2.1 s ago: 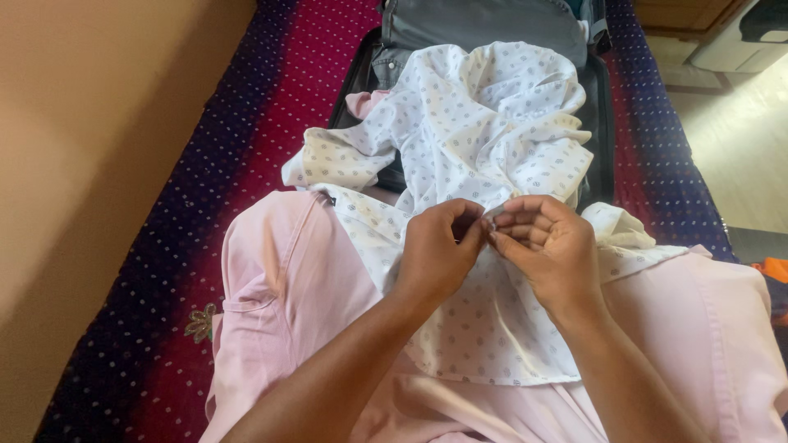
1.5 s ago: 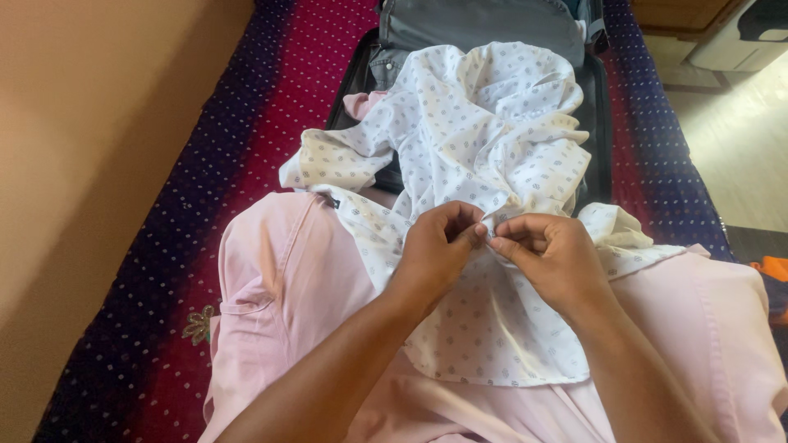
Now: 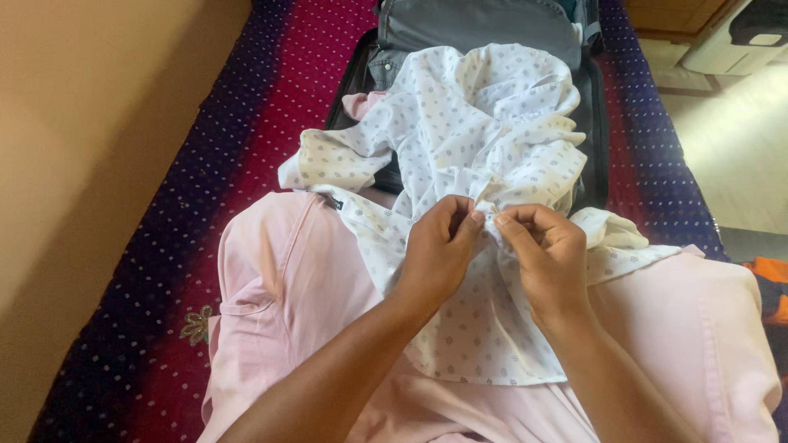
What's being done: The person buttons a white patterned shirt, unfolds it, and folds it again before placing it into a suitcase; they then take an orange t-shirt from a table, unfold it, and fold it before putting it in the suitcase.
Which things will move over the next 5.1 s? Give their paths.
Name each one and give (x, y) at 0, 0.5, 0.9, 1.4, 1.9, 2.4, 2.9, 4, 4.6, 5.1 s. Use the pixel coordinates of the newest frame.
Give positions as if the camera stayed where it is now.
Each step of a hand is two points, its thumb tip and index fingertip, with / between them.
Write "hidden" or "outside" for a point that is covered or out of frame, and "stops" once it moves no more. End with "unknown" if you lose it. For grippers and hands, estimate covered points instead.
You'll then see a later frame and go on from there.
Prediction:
white patterned shirt: (478, 185) (480, 194) (481, 175) (484, 173) (482, 141) (468, 137) (468, 150) (473, 136) stops
left hand: (481, 212)/(479, 221) (409, 205)/(412, 198) (410, 147)/(388, 123) (496, 74)/(494, 96) (482, 70)/(494, 44) (479, 196)/(476, 132) (476, 220)/(455, 167) (476, 171)/(473, 167) (477, 179)/(480, 175) (481, 175)/(481, 171)
right hand: (501, 218)/(497, 218) (546, 241)/(562, 210) (584, 204)/(615, 208) (553, 81)/(547, 106) (548, 67)/(559, 64) (502, 181)/(506, 145) (548, 151)/(530, 162) (508, 175)/(521, 146) (496, 189)/(491, 161) (502, 176)/(501, 143)

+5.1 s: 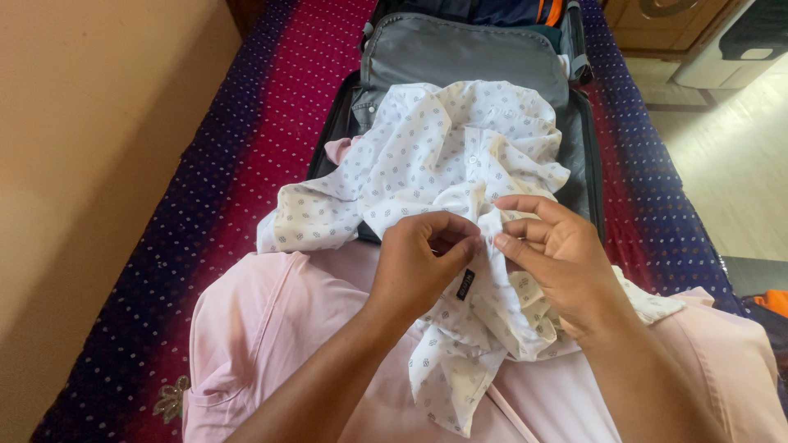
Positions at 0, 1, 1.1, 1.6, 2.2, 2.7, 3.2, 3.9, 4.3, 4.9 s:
left hand: (475, 242)/(475, 236) (477, 243)/(475, 236) (476, 243)/(474, 235) (477, 241)/(476, 240) (458, 251)/(461, 237) (484, 241)/(475, 238) (470, 246)/(471, 242) (479, 246)/(478, 245) (491, 256)/(483, 251) (482, 261)/(485, 244)
right hand: (498, 243)/(494, 205) (499, 245)/(495, 214) (497, 245)/(495, 217) (485, 250)/(485, 223) (477, 249)/(480, 219) (489, 238)/(496, 213) (489, 244)/(484, 217) (494, 257)/(490, 241) (501, 257)/(494, 244) (500, 240)/(489, 258)

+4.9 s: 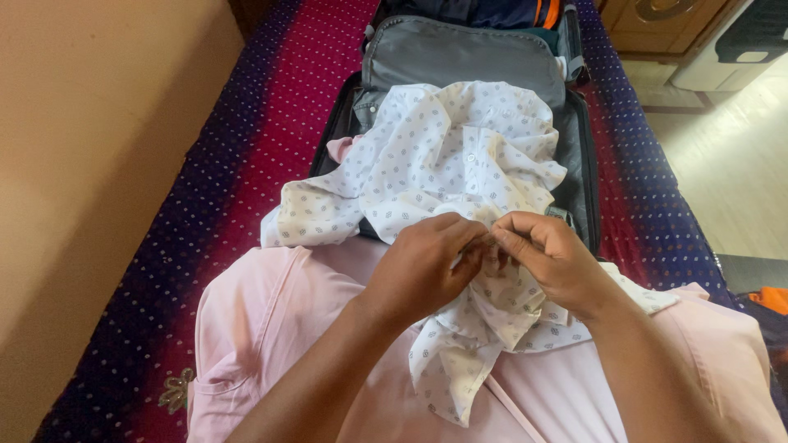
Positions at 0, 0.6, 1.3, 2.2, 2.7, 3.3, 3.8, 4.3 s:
white patterned shirt: (456, 199) (457, 196) (459, 195) (462, 196) (459, 200) (466, 202) (456, 196) (482, 151)
left hand: (480, 255)/(483, 239) (486, 243)/(484, 232) (478, 227)/(472, 229) (480, 241)/(480, 237) (474, 227)/(479, 240) (448, 202)/(422, 204) (447, 121)/(432, 123) (522, 62)/(497, 39)
right hand: (498, 235)/(487, 253) (498, 242)/(493, 231) (491, 238)/(484, 218) (494, 241)/(488, 226) (484, 239)/(479, 228) (541, 182)/(549, 164) (524, 137)/(561, 126) (633, 1)/outside

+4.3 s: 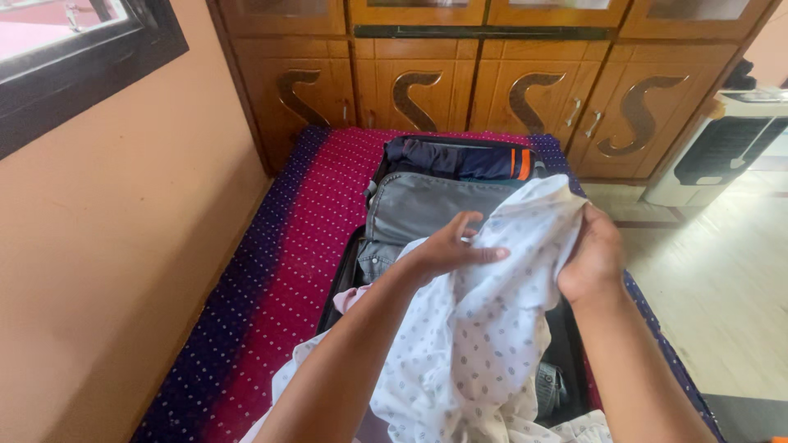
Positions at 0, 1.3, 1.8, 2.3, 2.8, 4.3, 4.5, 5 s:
white patterned shirt: (474, 320) (490, 296) (508, 237) (498, 136) (542, 173) (476, 280) (476, 272) (459, 291)
left hand: (499, 252)/(479, 222) (510, 214)/(507, 135) (427, 91)/(440, 43) outside outside (363, 166)/(363, 160) (369, 153)/(353, 143) (318, 296)/(293, 286)
right hand: (583, 208)/(557, 197) (516, 210)/(537, 136) (596, 137)/(621, 77) (684, 44)/(691, 20) outside (570, 181)/(577, 170) (563, 179)/(594, 152) (499, 281)/(500, 249)

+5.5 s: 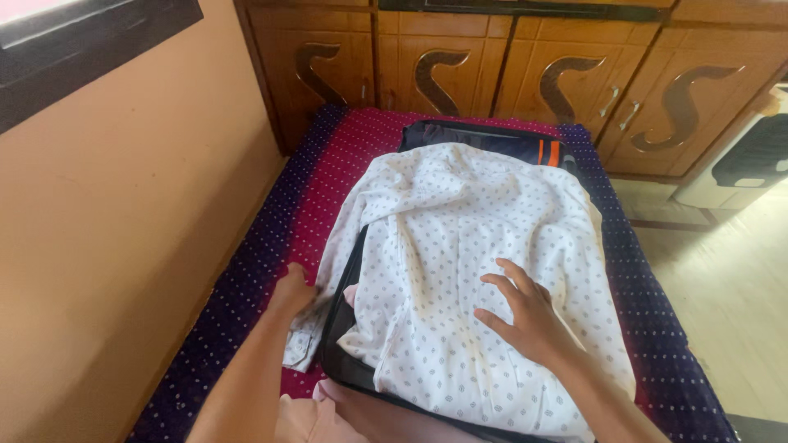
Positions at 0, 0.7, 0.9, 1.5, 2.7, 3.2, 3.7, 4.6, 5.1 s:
white patterned shirt: (474, 277) (485, 286) (490, 281) (482, 278) (497, 273) (494, 271) (481, 258) (486, 279) (483, 263)
left hand: (315, 290)/(303, 279) (413, 272)/(405, 266) (451, 303)/(445, 300) (438, 347)/(420, 328) (391, 246)/(387, 251) (429, 222)/(422, 211) (421, 207)/(422, 202) (400, 223)/(406, 229) (427, 222)/(416, 197)
right hand: (480, 317)/(484, 283) (450, 345)/(454, 308) (452, 350)/(455, 308) (499, 363)/(498, 333) (470, 318)/(460, 309) (487, 320)/(463, 326) (438, 315)/(451, 250) (466, 337)/(479, 323) (476, 240)/(462, 245)

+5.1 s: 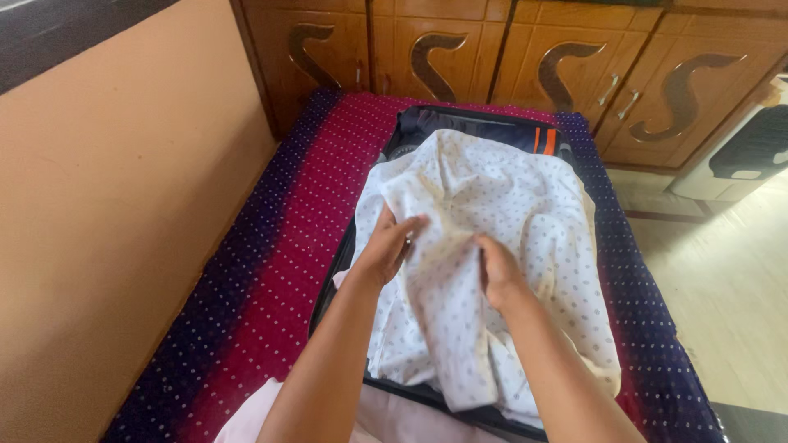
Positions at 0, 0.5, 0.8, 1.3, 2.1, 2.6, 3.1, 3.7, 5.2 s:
left hand: (425, 215)/(414, 189) (427, 236)/(429, 234) (462, 330)/(415, 279) (465, 409)/(441, 379) (628, 274)/(606, 278) (616, 324)/(571, 287) (551, 323)/(534, 311) (573, 319)/(540, 294) (572, 323)/(553, 290)
right hand: (474, 234)/(459, 239) (469, 277)/(476, 268) (525, 297)/(552, 270) (613, 353)/(613, 364) (642, 324)/(687, 286) (655, 331)/(662, 322) (622, 316)/(655, 305) (601, 315)/(599, 310) (723, 315)/(742, 302)

